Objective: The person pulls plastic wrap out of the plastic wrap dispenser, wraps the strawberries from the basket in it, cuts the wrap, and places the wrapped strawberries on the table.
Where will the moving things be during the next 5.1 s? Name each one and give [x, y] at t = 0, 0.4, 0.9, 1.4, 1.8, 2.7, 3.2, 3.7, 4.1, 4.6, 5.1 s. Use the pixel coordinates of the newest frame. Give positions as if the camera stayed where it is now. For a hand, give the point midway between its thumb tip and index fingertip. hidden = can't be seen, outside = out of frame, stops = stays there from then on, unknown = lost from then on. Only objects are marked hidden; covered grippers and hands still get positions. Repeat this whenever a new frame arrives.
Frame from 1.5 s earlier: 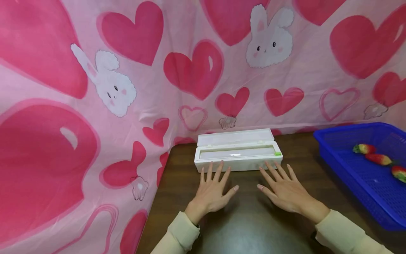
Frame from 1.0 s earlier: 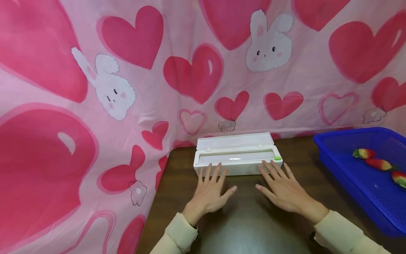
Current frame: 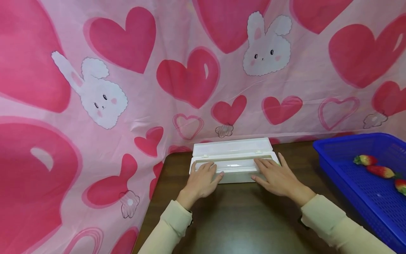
clear plastic wrap sheet: hidden hidden hidden [232, 164] [234, 163] [235, 161] [234, 171] [235, 189] [237, 199] [238, 206] [238, 207]
left hand: [220, 171] [216, 169] [210, 166] [206, 163] [205, 160] [198, 164] [192, 182] [192, 209] [194, 222] [198, 234] [205, 246]
right hand: [255, 170] [261, 167] [265, 163] [266, 158] [266, 156] [274, 161] [281, 177] [286, 207] [289, 216] [292, 238] [288, 248]

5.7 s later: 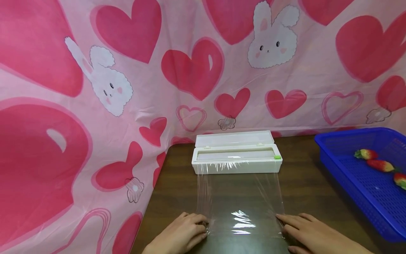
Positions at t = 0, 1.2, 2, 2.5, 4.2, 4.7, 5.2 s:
red and yellow strawberry: [381, 166] [381, 166] [381, 166] [381, 166] [381, 166] [364, 158] [350, 152]
left hand: [207, 240] [232, 202] [227, 200] stops
right hand: [284, 242] [252, 202] [259, 200] [274, 201] unknown

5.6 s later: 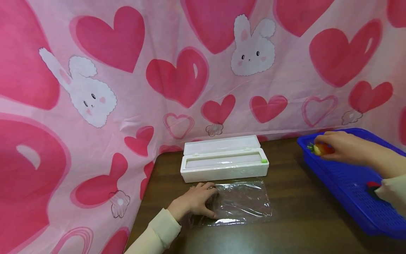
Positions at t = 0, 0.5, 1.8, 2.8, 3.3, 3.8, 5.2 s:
clear plastic wrap sheet: [232, 202] [230, 206] [230, 206] [230, 206] [230, 206] [228, 202] [228, 193]
red and yellow strawberry: [322, 149] [272, 169] [237, 190] [230, 197] stops
left hand: [219, 206] [233, 188] [227, 197] [221, 203] [210, 209] [194, 230] [192, 209]
right hand: [320, 154] [273, 176] [240, 196] [233, 201] [242, 200] [272, 222] [271, 203]

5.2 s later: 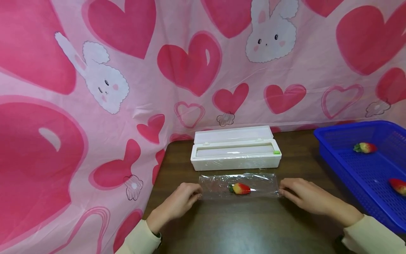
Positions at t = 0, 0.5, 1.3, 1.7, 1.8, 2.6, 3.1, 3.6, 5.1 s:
left hand: [201, 198] [201, 188] [203, 186] [204, 189] [204, 189] [203, 191] [202, 192] [205, 190] [216, 195]
right hand: [283, 196] [278, 186] [275, 184] [273, 188] [273, 188] [277, 190] [277, 189] [277, 184] [266, 195]

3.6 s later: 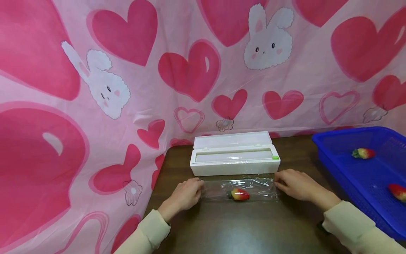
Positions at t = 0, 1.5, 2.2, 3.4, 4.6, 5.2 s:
left hand: [204, 195] [215, 200] [198, 200] [208, 202] [205, 199] [204, 190]
right hand: [276, 189] [265, 199] [285, 197] [270, 201] [274, 200] [272, 190]

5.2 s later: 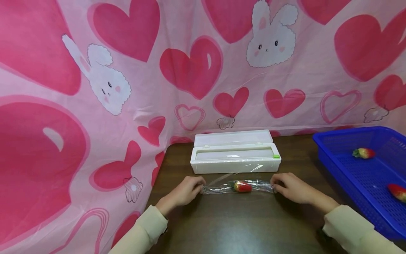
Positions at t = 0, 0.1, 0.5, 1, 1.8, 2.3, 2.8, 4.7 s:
left hand: [204, 188] [205, 186] [205, 182] [202, 178] [206, 186] [223, 171] [262, 159] [197, 161]
right hand: [272, 189] [272, 185] [270, 181] [272, 177] [274, 184] [274, 155] stops

